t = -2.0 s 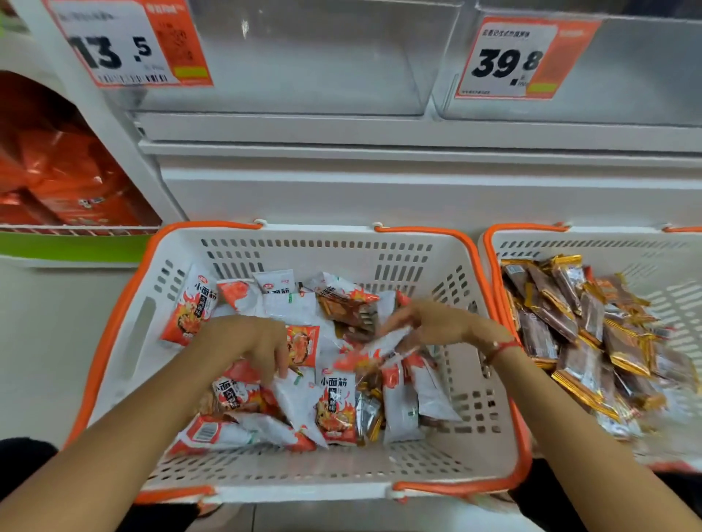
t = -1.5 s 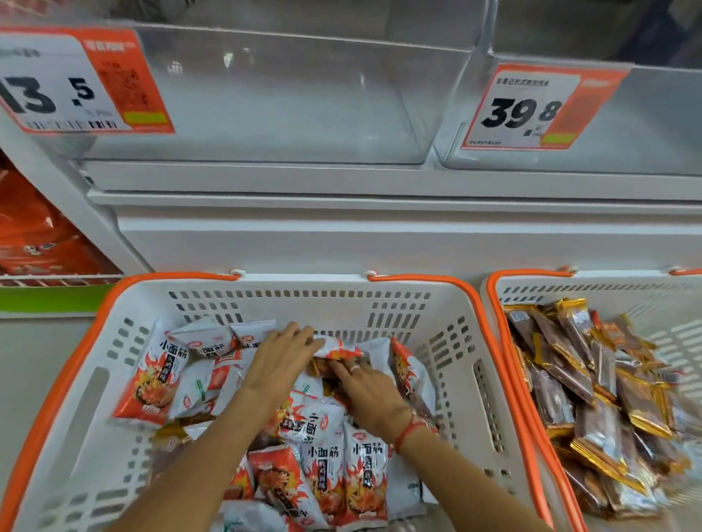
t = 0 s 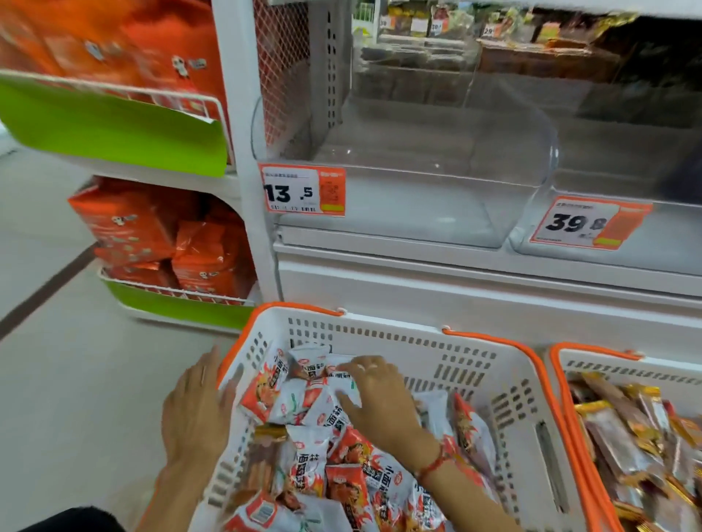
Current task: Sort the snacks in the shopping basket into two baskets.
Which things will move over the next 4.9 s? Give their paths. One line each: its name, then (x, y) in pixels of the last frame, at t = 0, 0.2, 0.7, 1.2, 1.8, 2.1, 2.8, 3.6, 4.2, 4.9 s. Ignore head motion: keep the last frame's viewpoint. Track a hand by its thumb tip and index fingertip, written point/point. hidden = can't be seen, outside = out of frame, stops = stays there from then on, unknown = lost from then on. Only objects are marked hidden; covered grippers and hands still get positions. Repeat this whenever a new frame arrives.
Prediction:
bunch of brown gold-edged snack packets: hidden hidden (387, 420) (387, 420) (397, 438) (380, 418) (314, 396) (307, 378) (324, 357) (537, 384)
left hand: (232, 384)/(214, 353) (226, 384)/(220, 349) (224, 389)/(220, 353) (358, 418)/(377, 381) (382, 419)/(371, 410) (375, 419)/(369, 404) (318, 409)/(319, 394) (311, 378)/(303, 378) (328, 361)/(313, 350) (527, 400)/(500, 366)
right hand: (335, 390)/(338, 367) (276, 481)/(272, 423) (421, 438)/(413, 407) (419, 448)/(435, 420) (402, 446)/(408, 434) (375, 445)/(395, 430) (360, 439)/(351, 405) (360, 411)/(362, 385) (411, 421)/(403, 413) (553, 380)/(560, 359)

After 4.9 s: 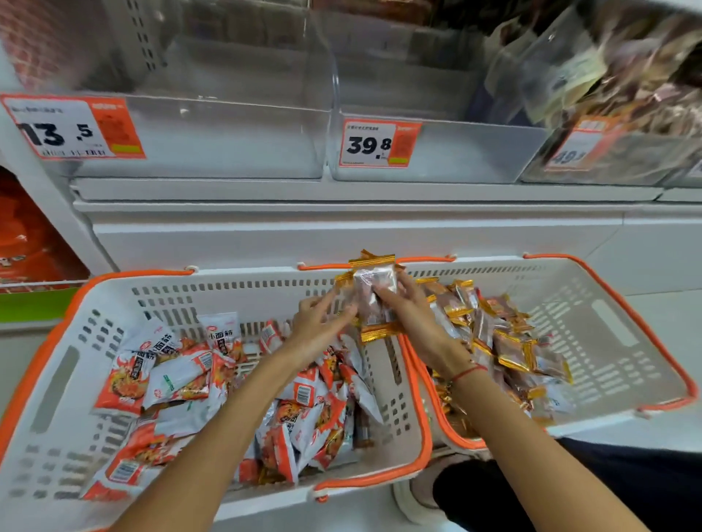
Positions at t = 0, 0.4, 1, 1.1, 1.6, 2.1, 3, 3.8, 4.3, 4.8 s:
bunch of brown gold-edged snack packets: (375, 295) (461, 300) hidden hidden hidden hidden hidden hidden hidden hidden
brown gold-edged snack packet: hidden hidden hidden hidden hidden hidden hidden (283, 367) (199, 332) (223, 361)
white and orange snack packet: hidden hidden hidden hidden hidden hidden hidden (301, 396) (289, 322) (277, 330)
left hand: (355, 304)/(340, 285) (333, 369)/(338, 336) (269, 374)/(276, 355) (230, 373)/(241, 359) (257, 353)/(255, 359) (251, 383)/(246, 374) (260, 438)/(287, 391) (247, 347)/(236, 333) (164, 318)/(178, 340) (196, 343)/(204, 350)
right hand: (372, 284)/(386, 269) (437, 320)/(449, 297) (346, 416)/(346, 375) (347, 407)/(345, 383) (302, 326)/(291, 306) (340, 374)/(322, 377) (307, 405)/(290, 380) (309, 371)/(304, 366) (292, 304)/(293, 292) (288, 460)/(285, 391)

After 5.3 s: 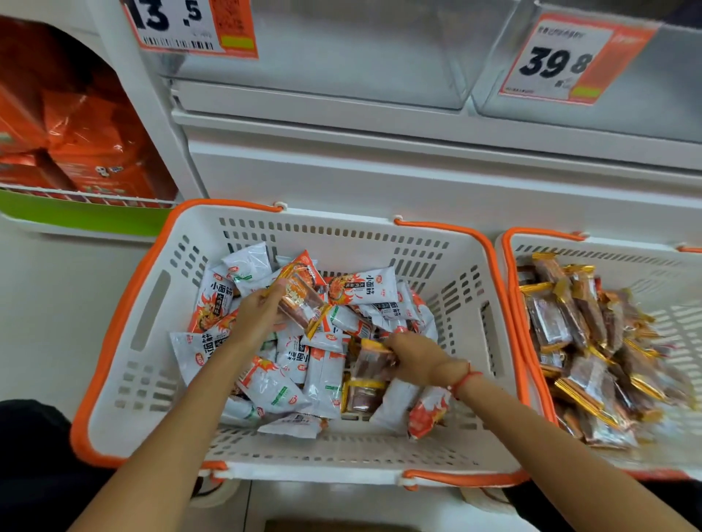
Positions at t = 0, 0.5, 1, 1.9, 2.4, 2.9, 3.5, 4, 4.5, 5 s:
brown gold-edged snack packet: (299, 301) (339, 290) (353, 270) (561, 282) hidden hidden hidden hidden hidden hidden
brown gold-edged snack packet: (372, 364) (400, 266) (419, 273) (575, 293) hidden hidden hidden hidden hidden hidden
bunch of brown gold-edged snack packets: hidden (364, 396) (364, 396) (364, 396) (364, 396) (349, 398) (339, 378) (316, 390) (335, 392) (534, 276)
left hand: (287, 279)/(295, 301) (339, 261)/(345, 271) (353, 260)/(365, 267) (329, 346)/(332, 315) (347, 381)/(360, 357) (282, 353)/(293, 336) (255, 367)/(268, 339) (258, 364)/(270, 337) (274, 341)/(276, 304) (425, 399)/(430, 352)
right hand: (378, 370)/(382, 355) (396, 287)/(390, 279) (403, 293)/(390, 280) (535, 316)/(553, 279) (394, 352)/(377, 349) (359, 390)/(363, 380) (345, 381)/(349, 354) (309, 397)/(310, 382) (340, 410)/(349, 398) (523, 272)/(515, 287)

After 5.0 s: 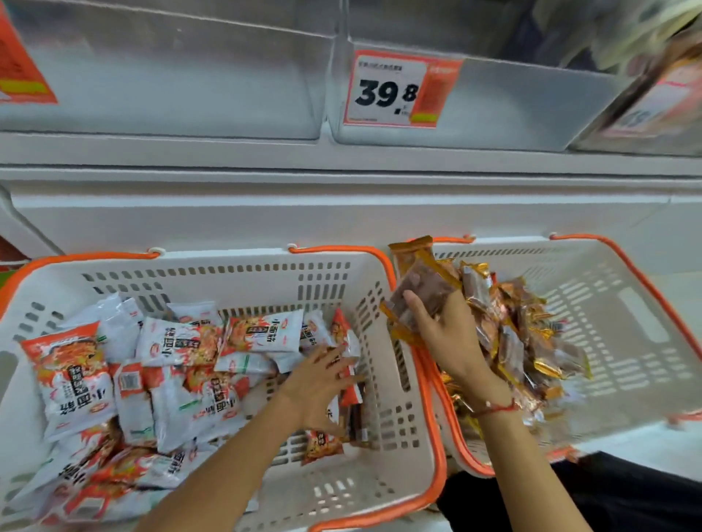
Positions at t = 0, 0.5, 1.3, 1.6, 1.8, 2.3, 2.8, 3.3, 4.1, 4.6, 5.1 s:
bunch of brown gold-edged snack packets: (419, 291) (487, 285) (471, 300) (471, 300) (471, 300) (471, 300) hidden hidden hidden hidden hidden
pair of brown gold-edged snack packets: (353, 422) (353, 422) (339, 416) (349, 408) (358, 412) (324, 388) (475, 251) (434, 279) (466, 302) stops
left hand: (348, 426)/(353, 373) (210, 423)/(252, 381) (338, 410)/(338, 375) (344, 426)/(347, 406) (359, 425)/(358, 375) (333, 372)/(313, 373) (293, 311)/(279, 283) (215, 377)/(213, 349) (190, 391)/(201, 340) (177, 390)/(184, 348) (55, 361)/(34, 321)
right hand: (409, 288)/(409, 300) (479, 298)/(505, 267) (396, 324)/(397, 283) (396, 324)/(396, 283) (396, 323)/(397, 282) (357, 330)/(378, 287) (477, 280)/(495, 249) (421, 272)/(425, 255) (296, 370)/(274, 336) (280, 421)/(259, 403) (193, 373)/(194, 320)

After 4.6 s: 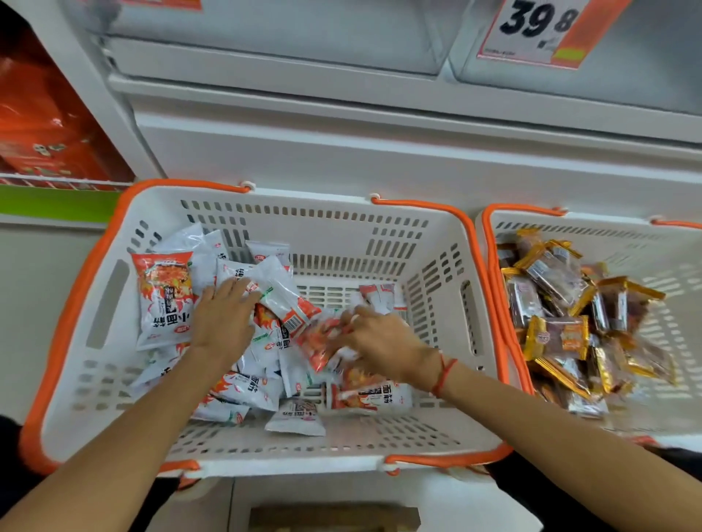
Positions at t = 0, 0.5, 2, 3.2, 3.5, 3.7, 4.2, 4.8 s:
brown gold-edged snack packet: hidden hidden (202, 337) (250, 327) (329, 329) (341, 338) (370, 305) (404, 305)
left hand: (253, 321)/(260, 285) (165, 275)/(151, 236) (96, 265)/(94, 285) (100, 263)/(88, 258) (272, 345)/(251, 292) (266, 396)/(255, 325) (281, 297)/(283, 267) (240, 326)/(245, 292)
right hand: (347, 364)/(329, 344) (274, 306)/(277, 259) (251, 332)/(227, 303) (255, 331)/(256, 316) (358, 322)/(322, 319) (374, 333)/(343, 338) (399, 320)/(366, 302) (389, 298)/(409, 305)

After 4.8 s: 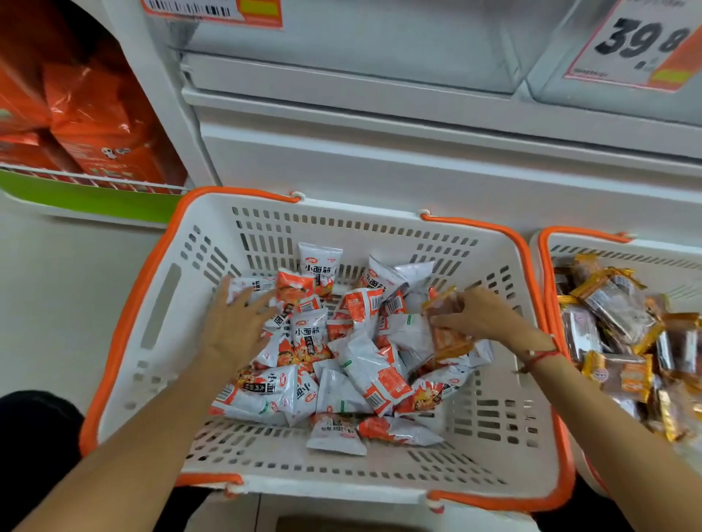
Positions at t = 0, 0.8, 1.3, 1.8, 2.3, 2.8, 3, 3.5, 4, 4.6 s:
brown gold-edged snack packet: (448, 326) (408, 337) (501, 288) (524, 309) outside (698, 412) stops
white and orange snack packet: hidden hidden hidden hidden hidden hidden hidden hidden (696, 328) outside
left hand: (278, 333)/(284, 299) (295, 257)/(311, 239) (320, 366)/(345, 333) (321, 318)/(324, 292) (569, 298)/(558, 273) (574, 345)/(562, 285) (552, 317)/(541, 267) (680, 318)/(637, 273) (689, 337)/(636, 313) outside
right hand: (432, 317)/(451, 326) (401, 335)/(395, 331) (483, 288)/(493, 284) (493, 305)/(494, 285) (698, 296)/(688, 278) (616, 328)/(609, 319) (595, 322)/(591, 299) (663, 334)/(656, 308) outside/(701, 331) outside

